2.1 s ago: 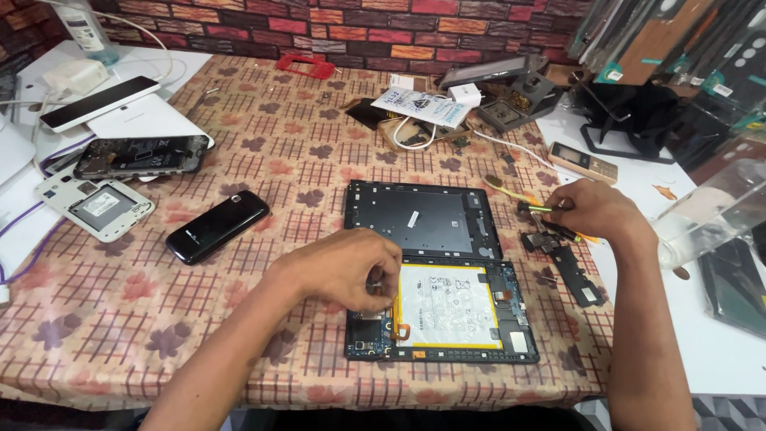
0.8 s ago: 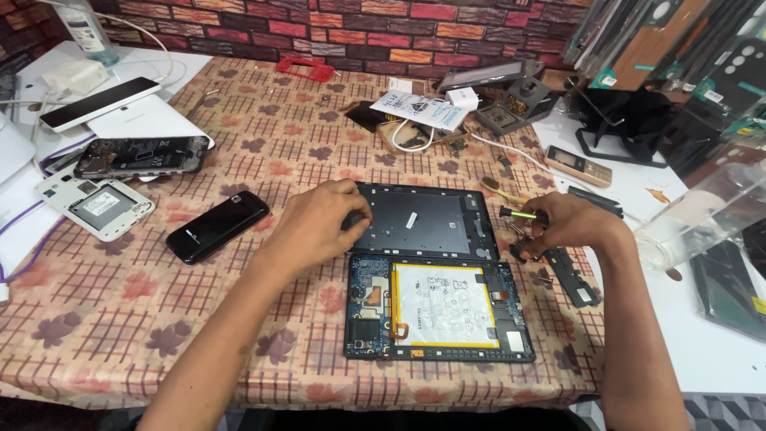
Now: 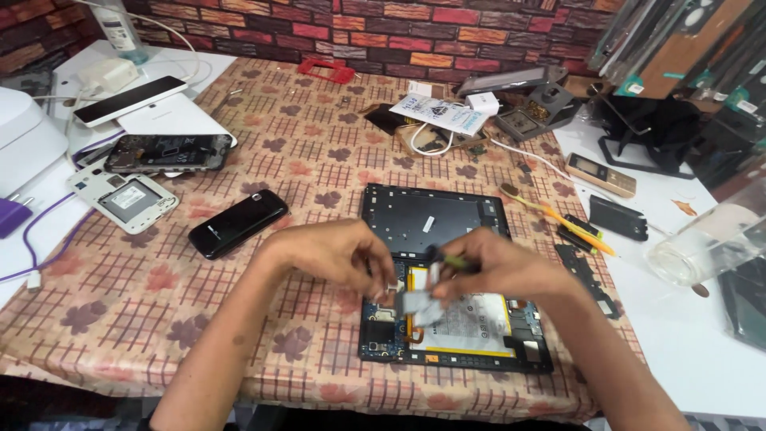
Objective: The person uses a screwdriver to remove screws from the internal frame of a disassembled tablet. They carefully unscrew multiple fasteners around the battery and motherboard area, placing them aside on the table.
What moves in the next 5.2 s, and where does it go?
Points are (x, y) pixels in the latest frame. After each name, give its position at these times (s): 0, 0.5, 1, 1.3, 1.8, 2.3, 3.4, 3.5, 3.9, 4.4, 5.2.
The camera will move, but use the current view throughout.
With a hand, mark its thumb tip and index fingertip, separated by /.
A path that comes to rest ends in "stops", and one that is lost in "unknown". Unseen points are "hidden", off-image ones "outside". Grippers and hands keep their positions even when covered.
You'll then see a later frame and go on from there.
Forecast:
green and black precision screwdriver: (455, 261) (419, 286) (407, 288) (410, 285) (407, 287) (405, 303) (418, 334) (416, 328) (381, 339) (399, 304) (454, 189)
small metal shield plate: (421, 305) (389, 324) (387, 331) (390, 331) (389, 332) (388, 335) (389, 338) (390, 337) (389, 336) stops
left hand: (373, 294)/(390, 284) (369, 315)/(379, 305) (364, 323)/(371, 309) (369, 337)/(367, 313) (366, 344)/(361, 316) (367, 346)/(359, 308) (373, 348)/(400, 297) (374, 346)/(403, 287) (369, 338)/(398, 295) (377, 305)/(403, 279) (376, 328)/(385, 297)
right hand: (442, 297)/(440, 294) (399, 323)/(414, 318) (394, 332)/(393, 294) (403, 329)/(400, 292) (399, 316)/(395, 301) (402, 339)/(401, 312) (406, 349)/(401, 334) (408, 352)/(408, 332) (394, 355)/(404, 330) (398, 327)/(383, 313) (446, 214)/(474, 149)

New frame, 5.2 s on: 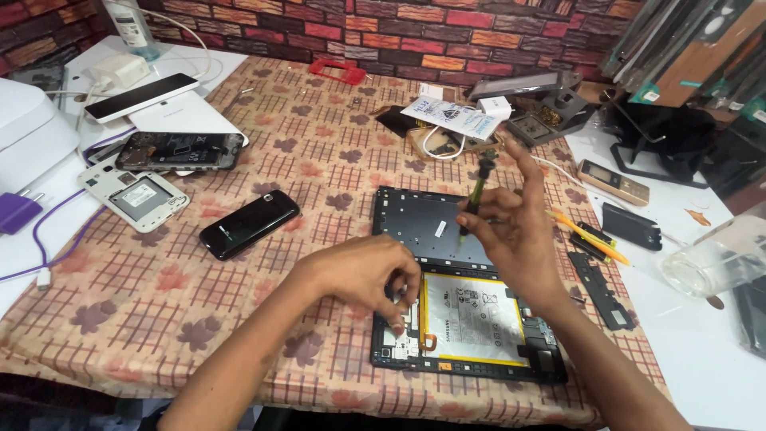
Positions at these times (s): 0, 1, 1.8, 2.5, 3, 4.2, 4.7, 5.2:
green and black precision screwdriver: (476, 195) (450, 205) (431, 224) (430, 224) (431, 224) (394, 224) (409, 224) (399, 224)
left hand: (393, 332)/(402, 302) (385, 223)/(372, 218) (371, 262)/(378, 256) (370, 260)/(380, 255) (367, 261)/(381, 258) (359, 255)/(362, 243) (362, 261)/(363, 251) (361, 282)/(365, 257)
right hand: (467, 221)/(499, 156) (441, 213)/(474, 184) (425, 232)/(460, 198) (423, 233)/(460, 199) (425, 234)/(460, 200) (390, 237)/(403, 200) (392, 234)/(419, 190) (399, 231)/(413, 191)

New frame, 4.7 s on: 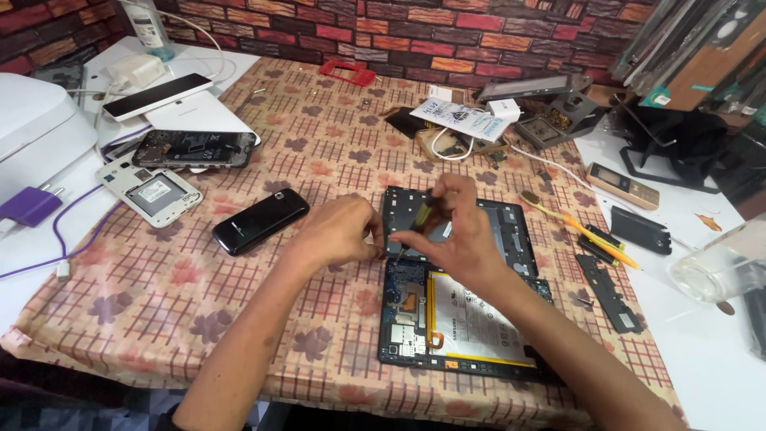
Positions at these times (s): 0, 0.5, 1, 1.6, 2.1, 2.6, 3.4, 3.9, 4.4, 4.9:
green and black precision screwdriver: (418, 223) (407, 222) (413, 217) (443, 192) (439, 195) (435, 223) (424, 239) (431, 238) (426, 241) (423, 244)
left hand: (370, 258)/(371, 249) (368, 279)/(373, 255) (367, 284)/(366, 265) (371, 291)/(369, 271) (370, 288)/(363, 267) (368, 294)/(371, 276) (376, 293)/(371, 275) (387, 298)/(382, 282) (385, 291)/(379, 275) (381, 289)/(377, 275)
right hand: (400, 232)/(428, 189) (407, 230)/(422, 190) (406, 227)/(430, 187) (436, 201)/(469, 166) (432, 202)/(462, 170) (427, 235)/(460, 188) (414, 256)/(445, 205) (424, 250)/(452, 200) (419, 256)/(447, 206) (417, 260)/(444, 209)

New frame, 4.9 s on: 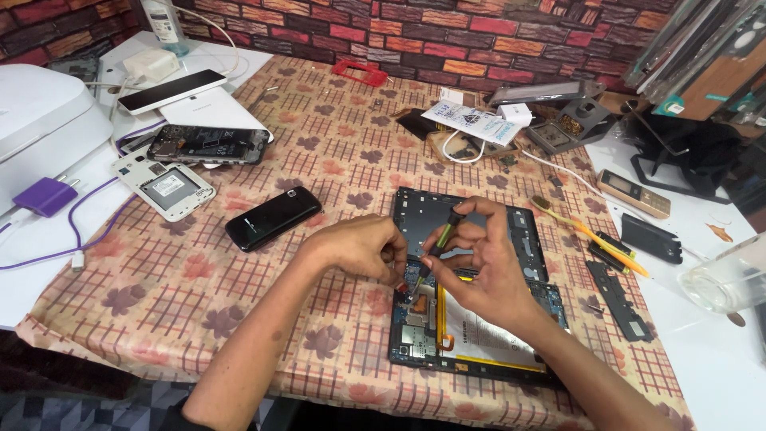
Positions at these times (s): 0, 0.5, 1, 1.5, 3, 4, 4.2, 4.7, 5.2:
green and black precision screwdriver: (437, 247) (434, 248) (436, 249) (436, 250) (435, 251) (426, 257) (436, 266) (425, 262) (421, 264)
right hand: (430, 262)/(459, 213) (429, 263)/(458, 214) (431, 263)/(460, 215) (430, 265)/(458, 215) (428, 266)/(456, 217) (428, 277)/(444, 232) (420, 276)/(450, 238) (413, 280)/(437, 239) (414, 279)/(427, 242)

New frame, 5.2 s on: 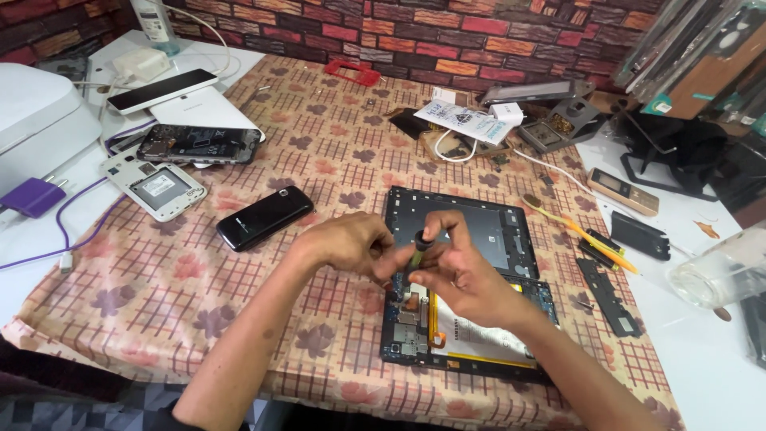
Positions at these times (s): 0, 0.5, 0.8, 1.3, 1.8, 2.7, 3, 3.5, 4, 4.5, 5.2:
green and black precision screwdriver: (414, 262) (465, 200) (464, 201) (443, 217) (445, 216) (448, 234) stops
left hand: (389, 276)/(381, 268) (393, 238)/(385, 231) (386, 231)/(384, 226) (392, 236)/(388, 231) (399, 243)/(397, 233) (406, 291)/(421, 276) (406, 290)/(419, 278) (406, 290)/(420, 279) (408, 292)/(421, 279) (408, 290)/(421, 279) (413, 279)/(425, 272)
right hand: (408, 277)/(420, 240) (452, 213)/(493, 178) (454, 215)/(494, 178) (437, 232)/(472, 193) (439, 231)/(473, 192) (447, 251)/(469, 197) (448, 252)/(469, 196) (446, 253)/(467, 199) (448, 251)/(468, 196) (445, 253)/(465, 200) (442, 248)/(464, 197)

